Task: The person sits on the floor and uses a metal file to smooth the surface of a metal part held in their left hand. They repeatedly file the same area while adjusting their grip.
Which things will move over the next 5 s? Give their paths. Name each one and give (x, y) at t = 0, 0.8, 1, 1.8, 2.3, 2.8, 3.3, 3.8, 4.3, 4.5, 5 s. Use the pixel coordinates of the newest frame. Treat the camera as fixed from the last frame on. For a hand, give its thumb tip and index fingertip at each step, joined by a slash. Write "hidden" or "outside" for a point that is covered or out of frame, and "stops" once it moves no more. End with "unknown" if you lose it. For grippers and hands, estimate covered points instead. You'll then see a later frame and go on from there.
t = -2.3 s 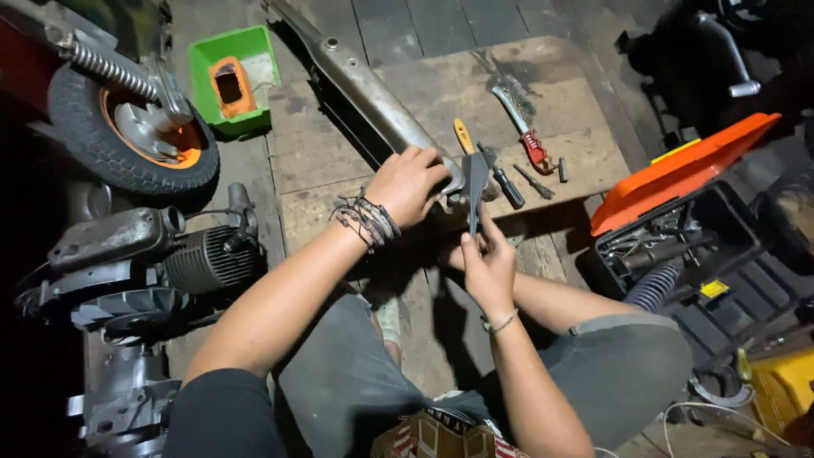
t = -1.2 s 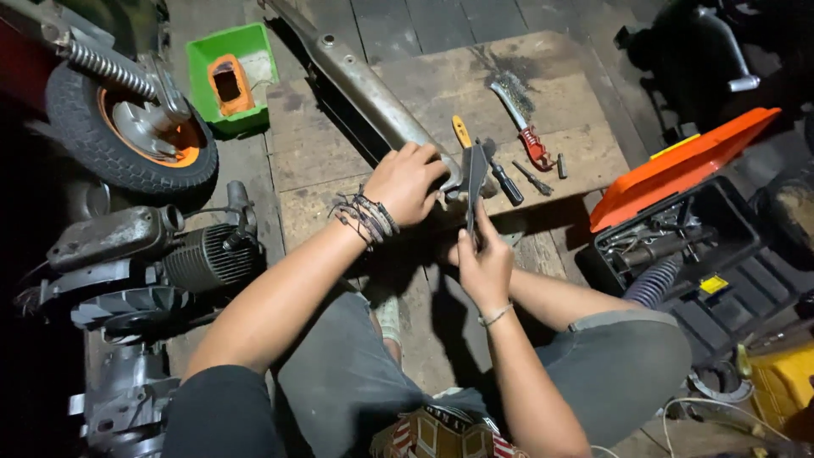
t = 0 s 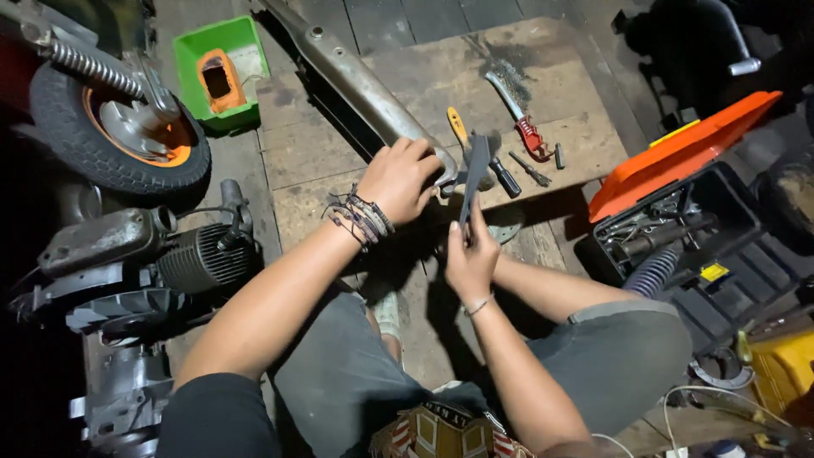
flat gray metal file: (473, 176) (475, 188) (476, 189) (475, 188) (470, 189) (466, 175) (467, 187) (461, 180) stops
right hand: (457, 222)/(479, 193) (459, 240)/(476, 211) (460, 234)/(480, 202) (460, 238)/(479, 208) (461, 245)/(473, 209) (456, 226)/(469, 187) (457, 237)/(469, 203) (445, 227)/(464, 198) (439, 233)/(461, 202) (439, 229)/(463, 200) (438, 225)/(463, 195)

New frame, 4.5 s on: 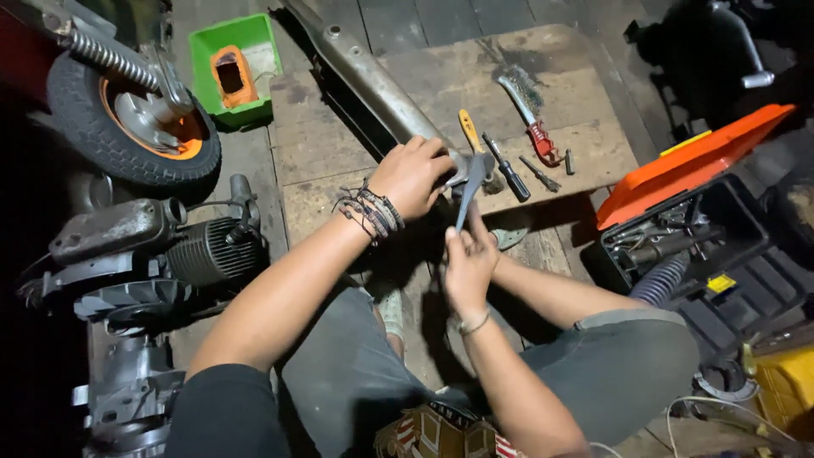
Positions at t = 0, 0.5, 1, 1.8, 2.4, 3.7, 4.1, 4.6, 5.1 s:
right hand: (450, 232)/(475, 204) (450, 228)/(476, 198) (448, 241)/(472, 213) (456, 226)/(475, 201) (454, 240)/(475, 212) (447, 229)/(472, 201) (446, 228)/(471, 201) (459, 218)/(477, 191) (461, 241)/(478, 214)

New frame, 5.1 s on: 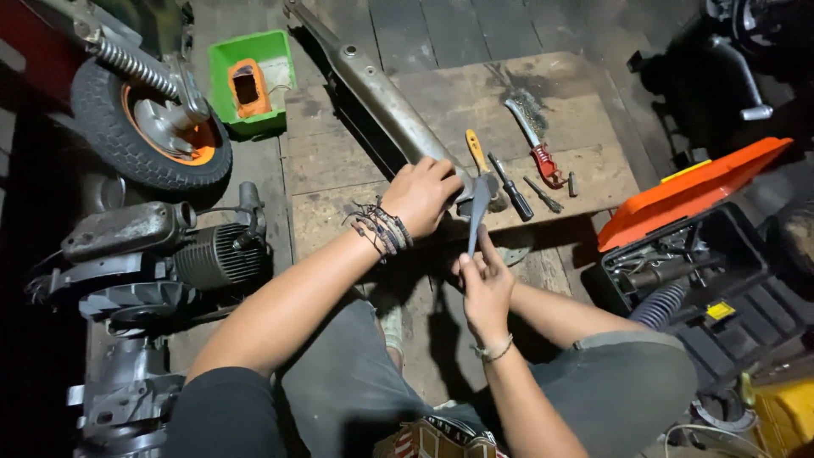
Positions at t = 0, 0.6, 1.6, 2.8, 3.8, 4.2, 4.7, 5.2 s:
right hand: (465, 256)/(483, 230) (470, 242)/(488, 215) (470, 234)/(487, 212) (473, 247)/(489, 220) (466, 238)/(484, 214) (464, 236)/(483, 213) (458, 261)/(478, 233) (463, 248)/(482, 224)

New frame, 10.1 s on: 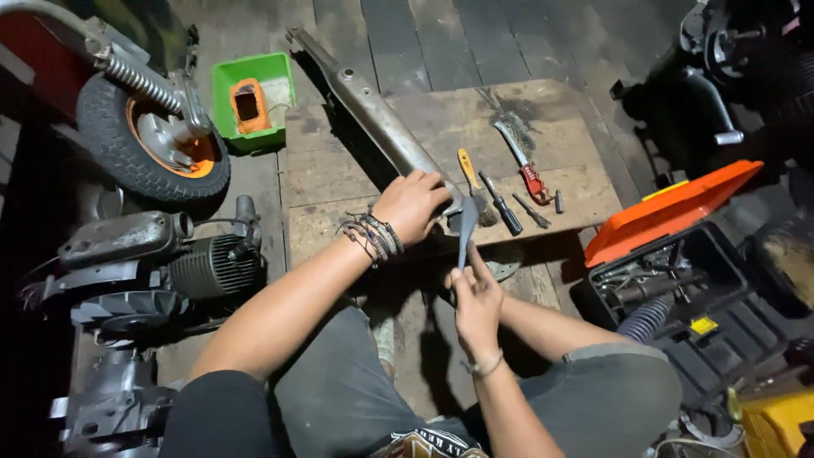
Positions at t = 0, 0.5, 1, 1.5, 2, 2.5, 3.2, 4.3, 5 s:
flat gray metal file: (467, 226) (468, 213) (468, 213) (469, 228) (467, 225) (470, 210) (469, 211) (468, 218) (468, 223)
right hand: (455, 270)/(469, 244) (453, 256)/(471, 229) (456, 254)/(471, 229) (458, 271)/(474, 243) (456, 271)/(472, 245) (456, 250)/(474, 223) (456, 248)/(473, 226) (457, 259)/(472, 233) (458, 266)/(474, 241)

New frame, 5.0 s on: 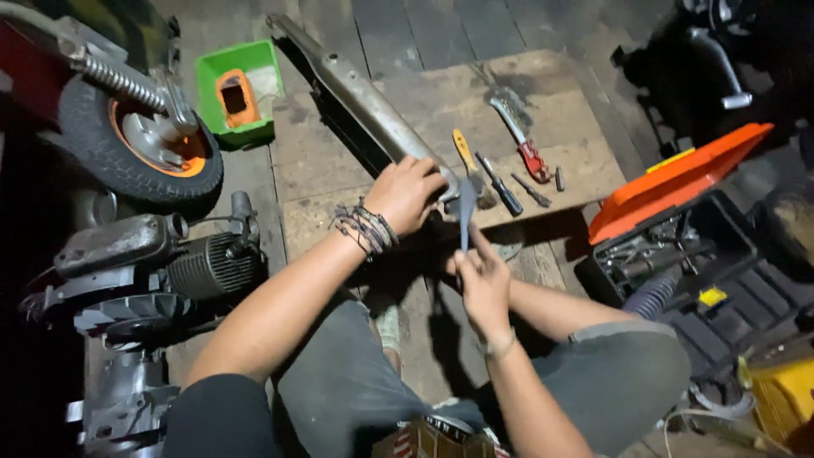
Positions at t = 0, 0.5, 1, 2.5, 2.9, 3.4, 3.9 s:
flat gray metal file: (466, 209) (464, 184) (466, 202) (465, 204) (532, 230) (500, 227) (507, 196)
left hand: (435, 208)/(439, 188) (433, 207)/(436, 189) (433, 203)/(439, 186) (435, 205)/(439, 186) (419, 192)/(418, 169) (424, 200)/(420, 181) (433, 207)/(433, 186)
right hand: (457, 253)/(472, 227) (461, 227)/(472, 201) (462, 251)/(474, 223) (460, 245)/(473, 218) (511, 282)/(543, 253) (529, 263)/(527, 243) (527, 228)/(527, 215)

